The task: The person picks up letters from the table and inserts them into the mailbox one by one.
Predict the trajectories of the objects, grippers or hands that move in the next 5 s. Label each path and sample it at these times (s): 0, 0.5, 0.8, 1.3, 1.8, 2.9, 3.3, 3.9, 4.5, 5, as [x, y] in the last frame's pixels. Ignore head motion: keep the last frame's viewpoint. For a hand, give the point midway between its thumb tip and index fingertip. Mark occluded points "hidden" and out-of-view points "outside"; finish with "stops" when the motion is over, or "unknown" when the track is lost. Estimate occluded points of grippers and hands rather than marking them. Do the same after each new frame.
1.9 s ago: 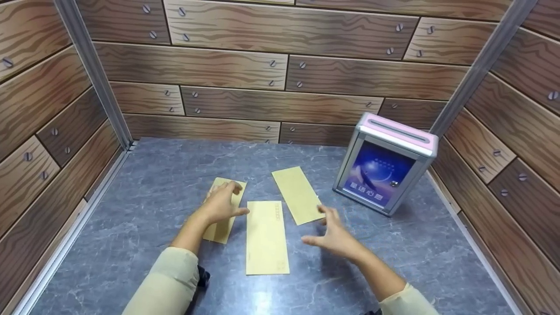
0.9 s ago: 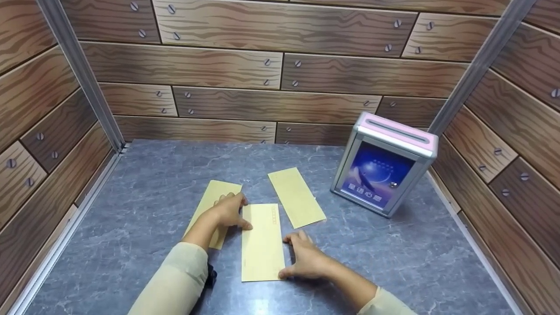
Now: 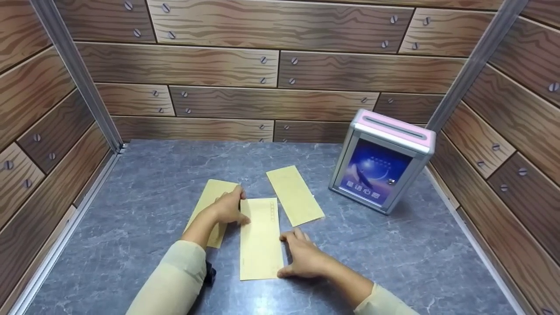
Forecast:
yellow paper envelope: [261, 238] [262, 236] [264, 232] [268, 226] [275, 221] [309, 196] [321, 192] [346, 179] [369, 159] [393, 129]
left hand: [258, 213] [253, 204] [253, 200] [260, 190] [266, 184] [298, 191] [308, 186] [332, 173] [350, 151] [370, 124]
right hand: [287, 258] [290, 259] [295, 259] [299, 252] [306, 241] [334, 200] [346, 197] [371, 188] [396, 171] [420, 144]

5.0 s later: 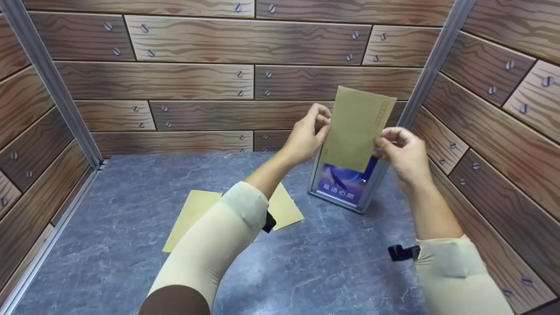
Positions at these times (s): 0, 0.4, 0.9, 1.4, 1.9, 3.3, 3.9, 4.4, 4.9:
yellow paper envelope: [356, 131] [371, 110] [368, 111] [366, 113] [364, 120] [360, 131] hidden hidden hidden
left hand: [336, 128] [347, 111] [349, 112] [349, 113] [347, 123] [349, 129] [340, 126] [303, 134] [272, 162]
right hand: [382, 143] [397, 124] [396, 124] [389, 130] [388, 134] [386, 140] [386, 137] [366, 141] [331, 171]

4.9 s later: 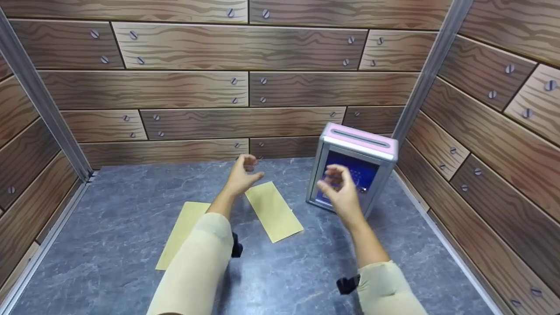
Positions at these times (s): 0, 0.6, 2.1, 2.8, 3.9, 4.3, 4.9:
left hand: [269, 171] [255, 191] [253, 195] [252, 192] [252, 193] [252, 184] [264, 175]
right hand: [329, 180] [308, 214] [300, 229] [301, 230] [306, 227] [302, 230] [302, 238]

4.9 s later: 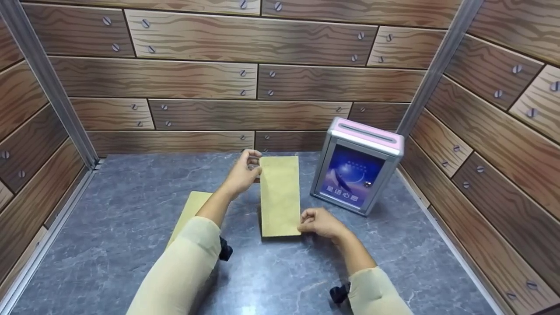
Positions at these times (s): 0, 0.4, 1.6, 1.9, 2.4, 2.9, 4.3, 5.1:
yellow paper envelope: [280, 196] [286, 201] [309, 197] [316, 192] [320, 188] [332, 182] [368, 134] [378, 114]
left hand: [270, 167] [278, 169] [298, 164] [307, 170] [313, 171] [321, 167] [351, 128] [360, 114]

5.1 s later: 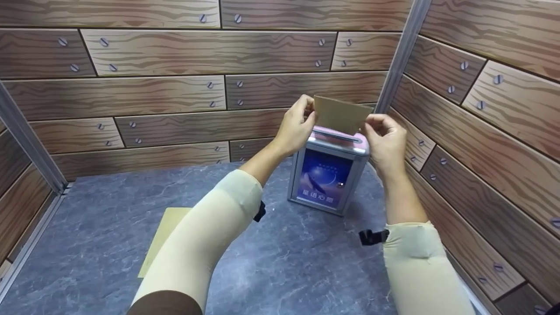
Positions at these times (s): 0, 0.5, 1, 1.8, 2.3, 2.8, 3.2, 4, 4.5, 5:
yellow paper envelope: [340, 116] [339, 117] [337, 124] [337, 125] [334, 129] [333, 135] hidden hidden hidden hidden
left hand: [324, 118] [324, 117] [324, 127] [325, 120] [324, 124] [323, 135] [321, 137] [284, 147] [242, 169] [206, 196]
right hand: [368, 128] [368, 126] [363, 135] [366, 127] [363, 131] [358, 141] [358, 143] [331, 147] [300, 179] [267, 209]

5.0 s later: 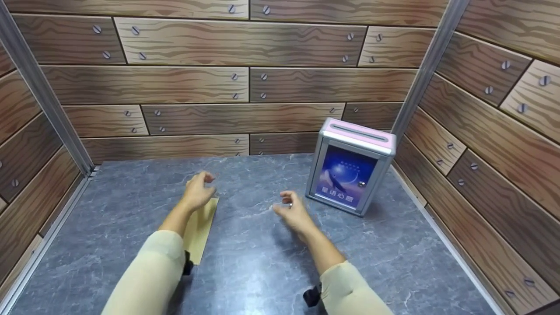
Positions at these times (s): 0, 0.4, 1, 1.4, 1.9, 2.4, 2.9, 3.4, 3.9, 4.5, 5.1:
yellow paper envelope: [199, 231] [199, 231] [199, 231] [199, 231] [187, 228] [186, 229] [187, 230] [192, 232] [199, 225] [203, 220] [231, 212]
left hand: [225, 187] [209, 198] [206, 200] [206, 201] [207, 206] [204, 208] [200, 203] [201, 200] [205, 188] [207, 182] [223, 176]
right hand: [284, 204] [259, 219] [226, 236] [219, 243] [216, 249] [217, 249] [219, 250] [222, 250] [229, 241] [231, 240] [257, 230]

